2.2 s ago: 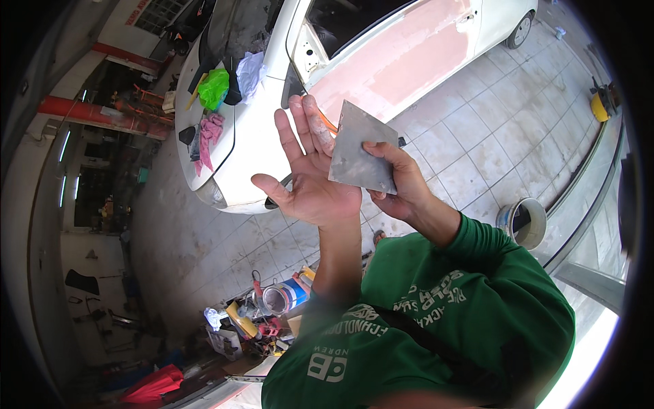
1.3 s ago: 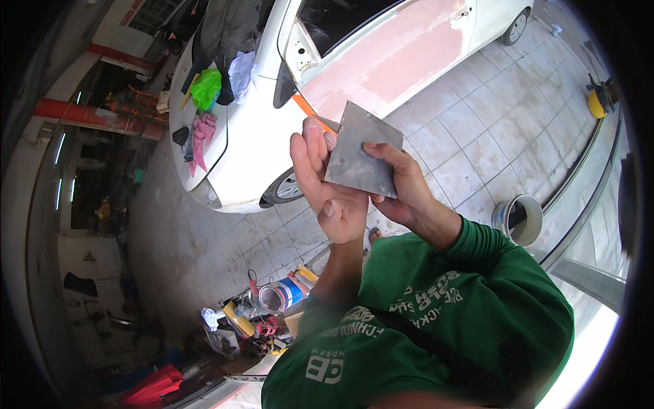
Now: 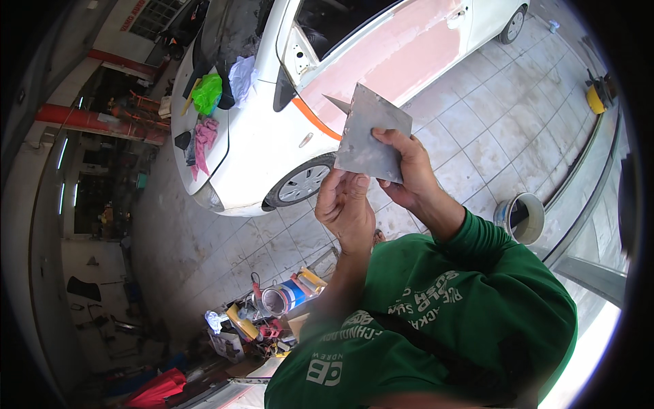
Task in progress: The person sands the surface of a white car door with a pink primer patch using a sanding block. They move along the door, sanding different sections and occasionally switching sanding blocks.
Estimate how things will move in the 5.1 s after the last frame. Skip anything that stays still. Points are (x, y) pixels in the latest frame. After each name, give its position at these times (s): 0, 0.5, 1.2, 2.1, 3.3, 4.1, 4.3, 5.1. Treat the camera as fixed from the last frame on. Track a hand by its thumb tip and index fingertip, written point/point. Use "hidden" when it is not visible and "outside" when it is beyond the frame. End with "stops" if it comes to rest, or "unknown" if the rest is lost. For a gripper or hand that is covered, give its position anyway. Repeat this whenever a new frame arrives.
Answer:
gray metal putty spreader: (374, 135) (369, 175) (416, 160) (426, 126) (428, 158) (406, 211) (436, 183) (478, 201)
gray metal putty spreader: (341, 105) (326, 133) (371, 177) (413, 158) (432, 190) (380, 198) (409, 193) (384, 152)
left hand: (355, 181)/(342, 162) (318, 153)/(322, 140) (367, 179)/(365, 172) (422, 159)/(416, 147) (441, 197)/(433, 188) (391, 202)/(391, 201) (405, 195)/(410, 188) (364, 142)/(381, 141)
right hand: (382, 130)/(368, 130) (373, 173)/(366, 172) (422, 151)/(409, 126) (439, 101)/(414, 94) (449, 143)/(418, 149) (405, 223)/(392, 205) (444, 168)/(439, 149) (488, 183)/(470, 185)

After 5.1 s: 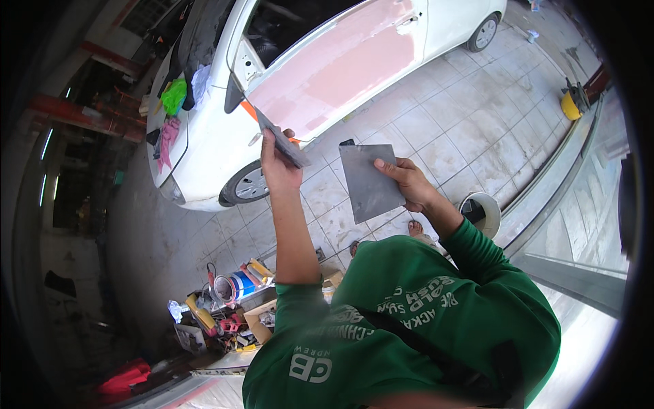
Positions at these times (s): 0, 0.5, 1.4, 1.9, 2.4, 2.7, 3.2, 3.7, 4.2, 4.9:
gray metal putty spreader: (371, 181) (361, 155) (374, 151) (362, 162) (356, 176) (369, 149) (366, 149) (368, 153) (355, 182) (373, 156)
gray metal putty spreader: (280, 140) (362, 212) (320, 158) (369, 212) (323, 149) (289, 146) (302, 166) (326, 179) (364, 228) (329, 196)
left hand: (263, 132)/(279, 131) (348, 182)/(346, 174) (334, 166)/(325, 152) (363, 197)/(364, 173) (286, 175)/(332, 155) (274, 165)/(299, 134) (328, 172)/(315, 154) (347, 182)/(337, 167) (366, 220)/(365, 196) (327, 197)/(324, 188)
right hand: (377, 162)/(365, 167) (370, 143)/(359, 144) (373, 150)/(369, 146) (366, 165)/(357, 159) (361, 180)/(358, 178) (372, 151)/(363, 153) (369, 150)/(360, 148) (367, 153)/(362, 149) (361, 188)/(352, 182) (374, 148)/(368, 147)

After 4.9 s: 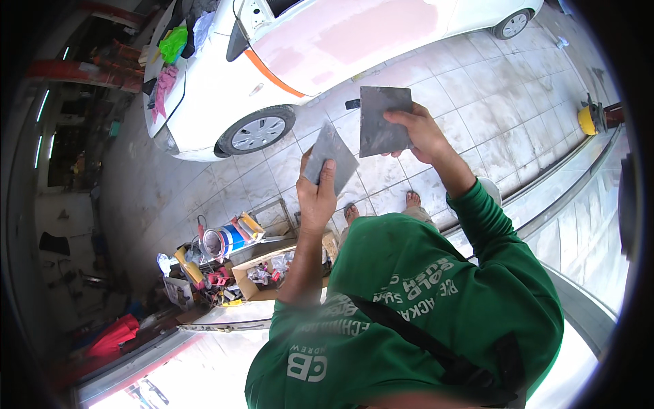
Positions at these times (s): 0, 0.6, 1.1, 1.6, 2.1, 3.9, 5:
gray metal putty spreader: (385, 121) (397, 138) (393, 132) (384, 130) (362, 156) (370, 187) (366, 210)
gray metal putty spreader: (331, 158) (339, 165) (308, 117) (333, 138) (356, 210) (432, 200) (437, 213)
left hand: (329, 160)/(327, 149) (337, 157)/(337, 151) (281, 119)/(288, 106) (347, 145)/(343, 128) (350, 164)/(355, 169) (351, 179)/(357, 175) (369, 199)/(374, 191)
right hand: (388, 113)/(381, 111) (401, 132)/(391, 131) (398, 127)/(385, 129) (385, 128)/(376, 131) (369, 154)/(366, 158) (387, 196)/(402, 182) (390, 220)/(408, 204)

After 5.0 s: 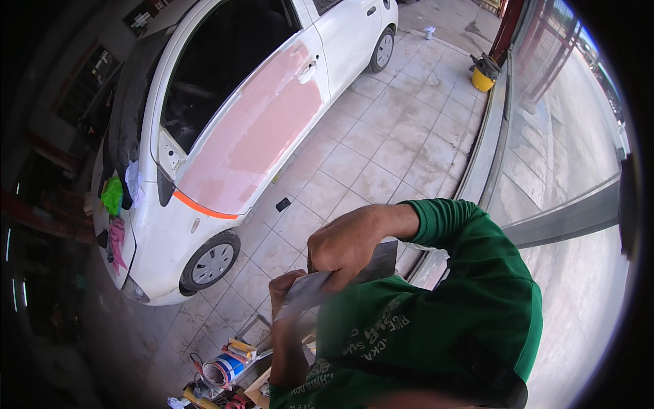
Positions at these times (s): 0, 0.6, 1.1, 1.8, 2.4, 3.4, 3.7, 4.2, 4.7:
gray metal putty spreader: (307, 292) (308, 271) (280, 241) (292, 222) (298, 219) (311, 216) (265, 265) (281, 258) (280, 250)
gray metal putty spreader: (376, 263) (370, 261) (341, 274) (245, 233) (245, 235) (275, 236) (266, 221) (243, 266) (254, 272)
left hand: (315, 282)/(316, 274) (312, 275)/(315, 263) (274, 261)/(275, 247) (232, 267)/(242, 232) (254, 240)/(246, 226) (223, 244)/(242, 242) (219, 243)/(237, 217) (339, 302)/(351, 275) (276, 248)/(293, 226)
right hand: (328, 291)/(338, 272) (322, 278)/(333, 264) (296, 250)/(314, 247) (295, 230)/(293, 237) (301, 213)/(294, 215) (310, 219)/(302, 220) (266, 265)/(260, 265) (283, 235)/(271, 246) (283, 249)/(286, 246)

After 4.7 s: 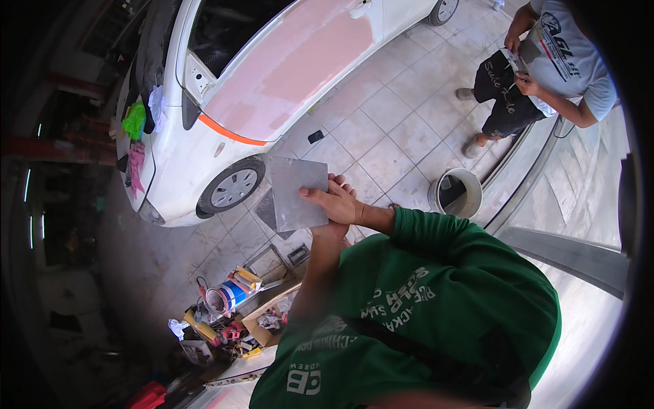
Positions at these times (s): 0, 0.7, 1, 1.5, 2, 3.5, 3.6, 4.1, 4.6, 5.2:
gray metal putty spreader: (299, 193) (339, 131) (320, 209) (311, 151) (326, 133) (353, 193) (380, 172) (427, 125) (441, 107) (431, 70)
gray metal putty spreader: (268, 213) (311, 116) (283, 184) (324, 211) (342, 158) (299, 155) (327, 145) (404, 106) (426, 90) (419, 55)
left hand: (295, 190)/(318, 169) (360, 225)/(357, 191) (262, 204)/(287, 183) (324, 220)/(317, 206) (336, 174)/(332, 168) (300, 143)/(303, 144) (310, 133)/(320, 137) (387, 82)/(374, 76) (331, 25)/(314, 20) (314, 5)/(329, 13)
right hand: (302, 194)/(306, 189) (334, 147)/(327, 145) (326, 216)/(315, 197) (331, 128)/(297, 123) (342, 110)/(307, 116) (355, 169)/(341, 170) (384, 156)/(368, 157) (433, 114)/(424, 119) (445, 96)/(441, 100) (437, 61)/(434, 66)

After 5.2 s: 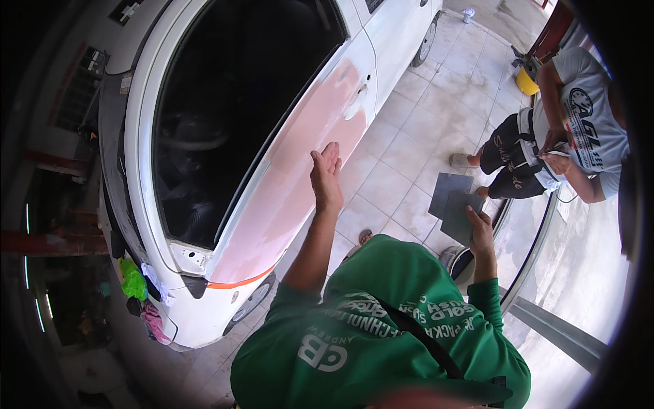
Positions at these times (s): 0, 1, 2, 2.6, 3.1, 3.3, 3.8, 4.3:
gray metal putty spreader: (462, 217) (434, 217) (423, 259) (395, 363) (381, 400) (404, 385) (428, 374) (436, 359)
gray metal putty spreader: (448, 193) (413, 194) (428, 294) (378, 365) (336, 390) (346, 394) (390, 381) (394, 380)
left hand: (316, 150)/(334, 145) (370, 188)/(380, 188) (422, 301)/(415, 292) (392, 367)/(388, 361) (333, 395)/(333, 385) (349, 399)/(343, 388) (392, 383)/(388, 378) (397, 383)/(392, 375)
right hand: (470, 207)/(463, 206) (439, 207)/(430, 212) (430, 250)/(406, 253) (406, 360)/(375, 346) (376, 404)/(372, 390) (409, 381)/(397, 375) (431, 377)/(424, 368) (443, 361)/(432, 346)

